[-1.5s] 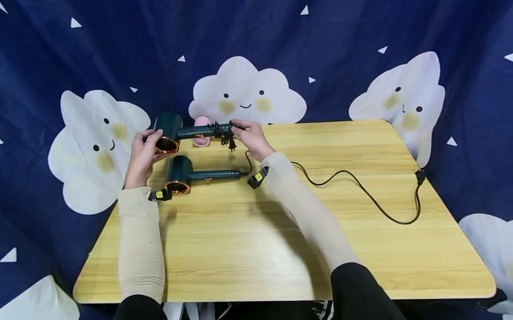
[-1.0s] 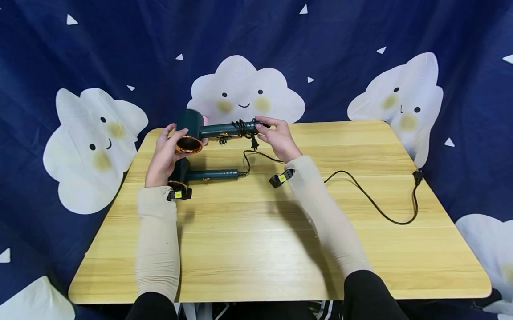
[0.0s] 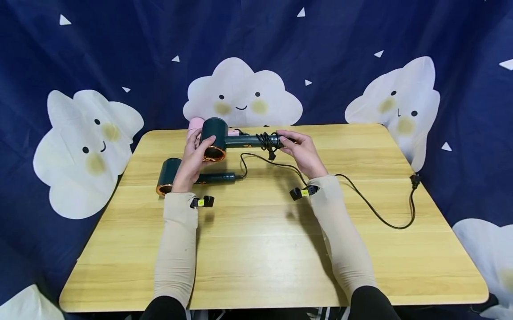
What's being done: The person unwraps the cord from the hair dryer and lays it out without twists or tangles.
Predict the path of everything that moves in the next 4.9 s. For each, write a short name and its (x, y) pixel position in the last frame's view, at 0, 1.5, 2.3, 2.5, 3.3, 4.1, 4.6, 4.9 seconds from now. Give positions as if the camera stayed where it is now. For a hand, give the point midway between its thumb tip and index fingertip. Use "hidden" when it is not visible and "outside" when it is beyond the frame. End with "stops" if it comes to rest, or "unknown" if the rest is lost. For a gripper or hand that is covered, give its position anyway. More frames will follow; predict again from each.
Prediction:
dark green hair dryer with black cord: (233, 141) (238, 145) (235, 150) (233, 153) (228, 150) (231, 154) (233, 157) (233, 158)
left hand: (205, 131) (215, 139) (219, 149) (218, 151) (211, 149) (215, 151) (217, 154) (218, 154)
right hand: (278, 134) (283, 138) (279, 143) (278, 145) (284, 153) (286, 160) (295, 145) (298, 140)

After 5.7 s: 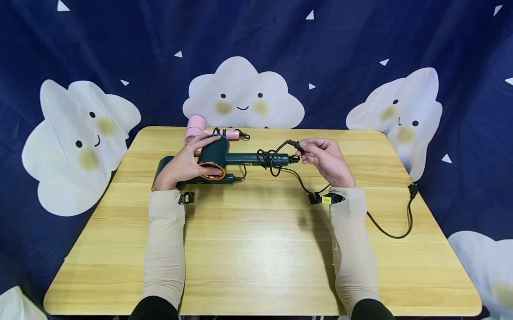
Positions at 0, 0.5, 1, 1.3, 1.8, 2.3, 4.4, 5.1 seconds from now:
right hand: (299, 143) (294, 150) (292, 158) (293, 160) (290, 169) (290, 171) unknown

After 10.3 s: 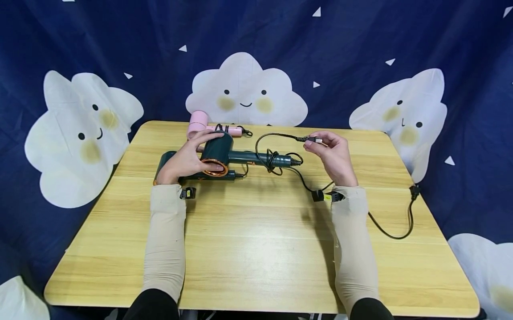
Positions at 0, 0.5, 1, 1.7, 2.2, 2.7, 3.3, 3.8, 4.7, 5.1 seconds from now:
right hand: (307, 141) (309, 136) (301, 140) (296, 154) (299, 161) (302, 154) (308, 150) (309, 145) (312, 137) (317, 129)

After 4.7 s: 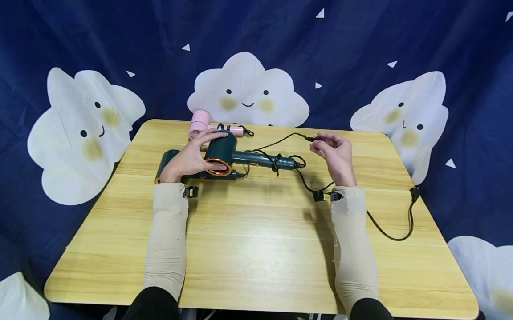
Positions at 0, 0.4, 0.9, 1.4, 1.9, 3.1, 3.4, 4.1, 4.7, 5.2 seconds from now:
right hand: (314, 138) (319, 130) (324, 126) (320, 131) (316, 137) (310, 150) (309, 147) (308, 152) (301, 160) (300, 158)

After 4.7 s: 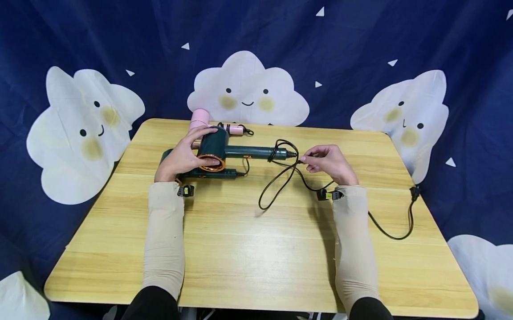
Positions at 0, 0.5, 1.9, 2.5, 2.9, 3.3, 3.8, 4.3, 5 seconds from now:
right hand: (301, 159) (299, 157) (307, 141) (310, 136) (315, 130) (322, 127) (321, 131) (310, 150) (294, 174)

